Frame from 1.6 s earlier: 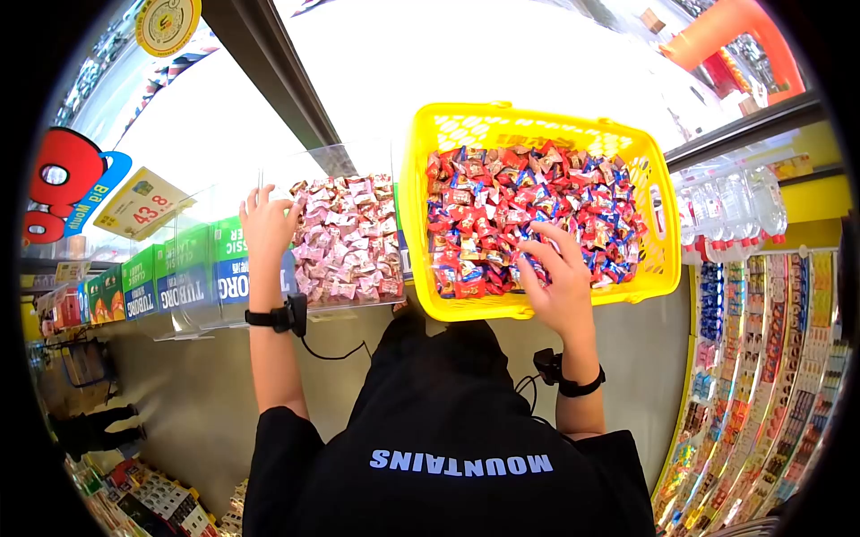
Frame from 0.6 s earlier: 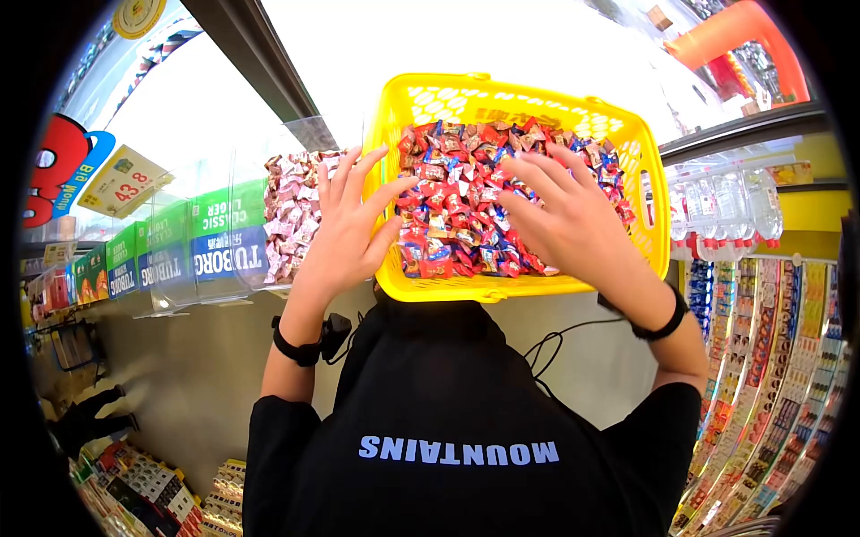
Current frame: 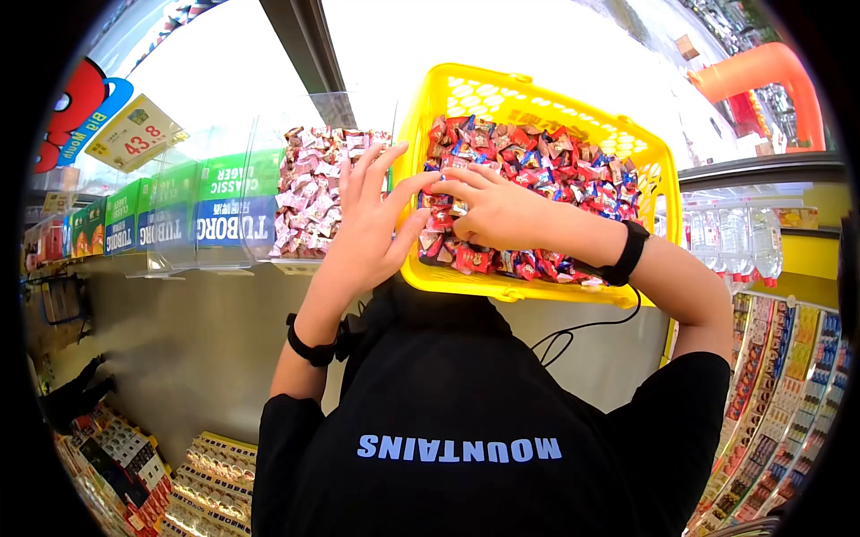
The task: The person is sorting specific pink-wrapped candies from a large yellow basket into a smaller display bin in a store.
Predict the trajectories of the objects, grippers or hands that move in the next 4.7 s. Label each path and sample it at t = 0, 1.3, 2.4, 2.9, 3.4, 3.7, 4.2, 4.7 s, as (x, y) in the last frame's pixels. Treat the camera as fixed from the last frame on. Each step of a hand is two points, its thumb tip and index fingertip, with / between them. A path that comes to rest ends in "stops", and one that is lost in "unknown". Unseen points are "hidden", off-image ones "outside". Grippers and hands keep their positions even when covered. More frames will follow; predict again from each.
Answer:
pink-wrapped candy: hidden (480, 210) (410, 209) hidden hidden hidden hidden hidden
left hand: (416, 212)/(431, 177) (447, 230)/(450, 199) (396, 217)/(399, 200) (314, 212)/(310, 194) (386, 200)/(387, 169) (388, 217)/(392, 177) (389, 211)/(399, 170) (386, 207)/(401, 169)
right hand: (472, 243)/(464, 237) (481, 221)/(485, 200) (505, 255)/(512, 234) (514, 255)/(521, 239) (497, 255)/(485, 242) (490, 233)/(478, 222) (495, 238)/(491, 217) (491, 235)/(488, 217)

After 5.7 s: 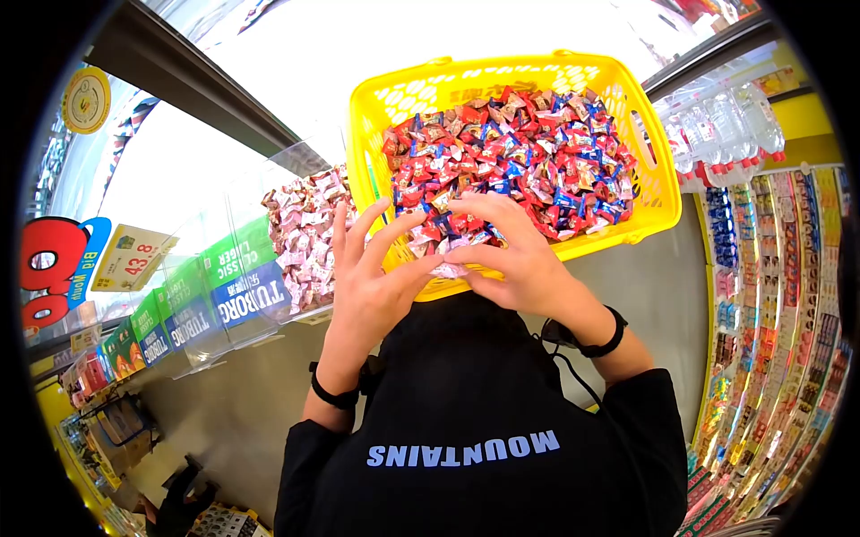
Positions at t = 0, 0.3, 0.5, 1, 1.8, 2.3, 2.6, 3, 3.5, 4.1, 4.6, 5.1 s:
pink-wrapped candy: hidden hidden hidden hidden hidden hidden hidden (447, 218) (466, 261) (384, 220) hidden hidden
left hand: (425, 270)/(430, 260) (426, 271)/(430, 256) (428, 284)/(428, 261) (446, 276)/(440, 258) (354, 250)/(346, 215) (417, 250)/(417, 226) (416, 250)/(413, 225) (417, 254)/(411, 224) (446, 265)/(451, 250) (362, 229)/(359, 229) (324, 198)/(314, 180) (443, 243)/(454, 219)
right hand: (461, 273)/(453, 255) (456, 260)/(454, 251) (457, 270)/(456, 268) (443, 257)/(450, 256) (517, 227)/(513, 215) (468, 225)/(465, 218) (466, 226)/(463, 222) (470, 210)/(469, 204) (475, 262)/(471, 244) (472, 251)/(469, 231) (484, 247)/(486, 233) (522, 219)/(528, 207)

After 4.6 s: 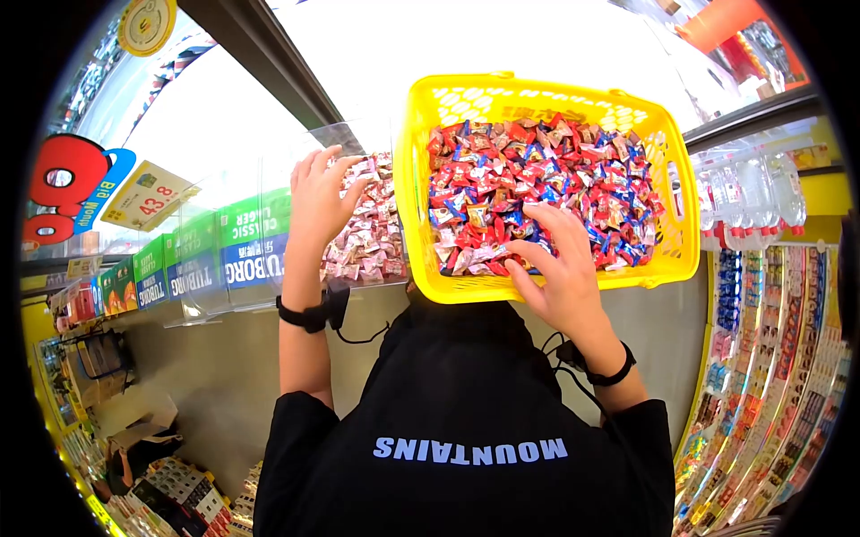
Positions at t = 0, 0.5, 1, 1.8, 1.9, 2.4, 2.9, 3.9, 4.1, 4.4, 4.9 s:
pink-wrapped candy: hidden hidden hidden (496, 245) (485, 250) (443, 266) (347, 252) hidden hidden hidden hidden
pink-wrapped candy: hidden hidden hidden hidden hidden hidden hidden hidden (490, 211) (462, 237) (468, 263)
left hand: (360, 181)/(354, 161) (477, 250)/(493, 229) (454, 247)/(461, 244) (478, 251)/(475, 242) (466, 255)/(463, 246) (427, 268)/(417, 261) (343, 249)/(335, 245) (423, 241)/(429, 217) (429, 241)/(429, 216) (457, 249)/(449, 217) (460, 269)/(457, 254)
right hand: (511, 263)/(517, 249) (552, 243)/(560, 233) (568, 242)/(577, 232) (496, 253)/(508, 234) (489, 256)/(498, 239) (452, 273)/(457, 254) (478, 240)/(473, 227) (489, 239)/(488, 219) (478, 224)/(487, 211) (463, 231)/(463, 220) (478, 274)/(480, 255)

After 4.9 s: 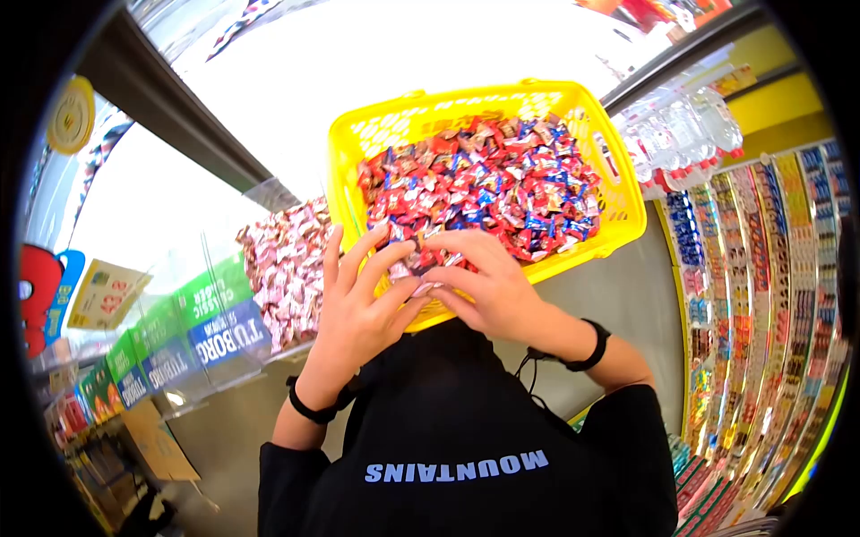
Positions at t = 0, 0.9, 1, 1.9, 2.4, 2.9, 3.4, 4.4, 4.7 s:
pink-wrapped candy: (425, 287) (409, 301) (394, 304) hidden hidden hidden hidden hidden hidden
pink-wrapped candy: hidden hidden hidden hidden hidden hidden hidden (576, 251) (534, 269)
left hand: (419, 295)/(412, 281) (393, 305)/(392, 296) (379, 308)/(374, 300) (314, 290)/(307, 277) (421, 271)/(425, 254) (480, 197)/(478, 176) (419, 191)/(415, 173) (574, 266)/(567, 247) (522, 284)/(530, 264)
right hand: (437, 294)/(433, 277) (417, 304)/(421, 292) (401, 306)/(405, 293) (385, 303)/(391, 294) (536, 280)/(544, 262) (597, 236)/(604, 217) (600, 220)/(601, 209) (587, 246)/(584, 236) (546, 267)/(543, 255)

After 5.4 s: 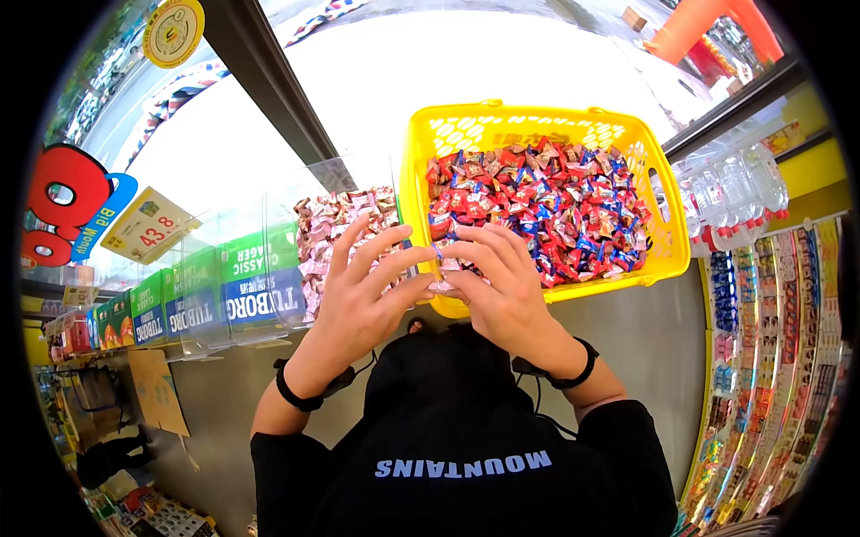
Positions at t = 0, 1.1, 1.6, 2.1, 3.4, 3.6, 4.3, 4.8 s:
pink-wrapped candy: (439, 285) (335, 264) hidden hidden hidden hidden hidden hidden
pink-wrapped candy: hidden hidden hidden hidden (444, 280) (436, 285) (444, 304) (440, 298)
left hand: (419, 292)/(423, 283) (326, 262)/(324, 262) (340, 271)/(335, 265) (349, 289)/(346, 279) (437, 288)/(432, 265) (429, 292)/(418, 281) (437, 316)/(426, 305) (431, 310)/(428, 291)
right hand: (453, 289)/(455, 278) (444, 287)/(443, 271) (478, 198)/(464, 177) (460, 177)/(465, 165) (455, 284)/(449, 267) (452, 286)/(447, 270) (458, 306)/(456, 291) (458, 303)/(451, 294)

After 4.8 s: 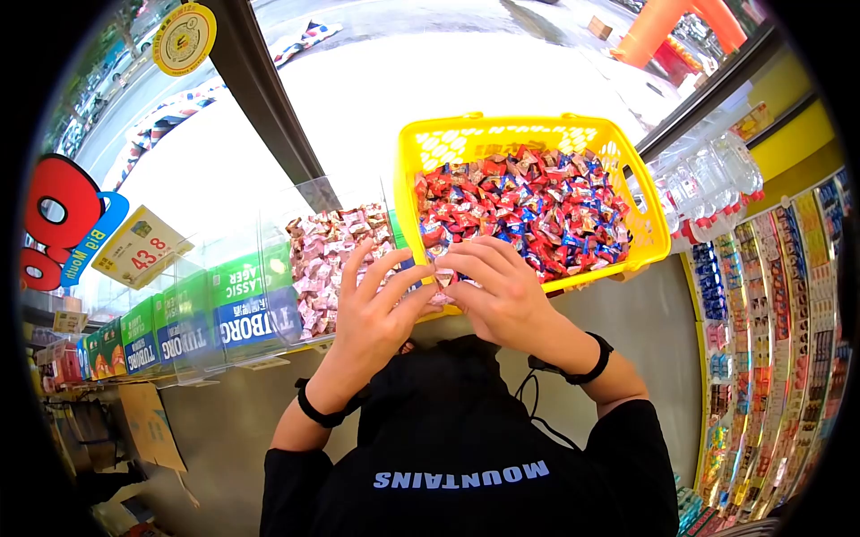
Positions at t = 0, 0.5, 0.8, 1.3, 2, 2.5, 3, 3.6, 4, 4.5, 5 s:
pink-wrapped candy: (441, 294) (441, 288) (440, 287) (408, 278) hidden hidden hidden hidden hidden hidden hidden
pink-wrapped candy: hidden hidden hidden hidden hidden hidden hidden (635, 230) (559, 261) (495, 281) hidden
left hand: (433, 307)/(430, 288) (425, 300)/(419, 286) (424, 300)/(420, 287) (390, 291)/(389, 285) (372, 250)/(363, 221) (591, 114)/(602, 94) (581, 163)/(582, 162) (629, 232)/(625, 221) (557, 271)/(550, 260) (489, 288)/(487, 269) (354, 274)/(346, 256)
right hand: (458, 297)/(452, 288) (452, 292)/(450, 278) (448, 293)/(449, 284) (461, 288)/(461, 273) (556, 259)/(557, 244) (653, 231)/(655, 220) (651, 233)/(654, 222) (637, 236)/(645, 207) (575, 264)/(575, 250) (516, 284)/(510, 266) (523, 245)/(526, 232)

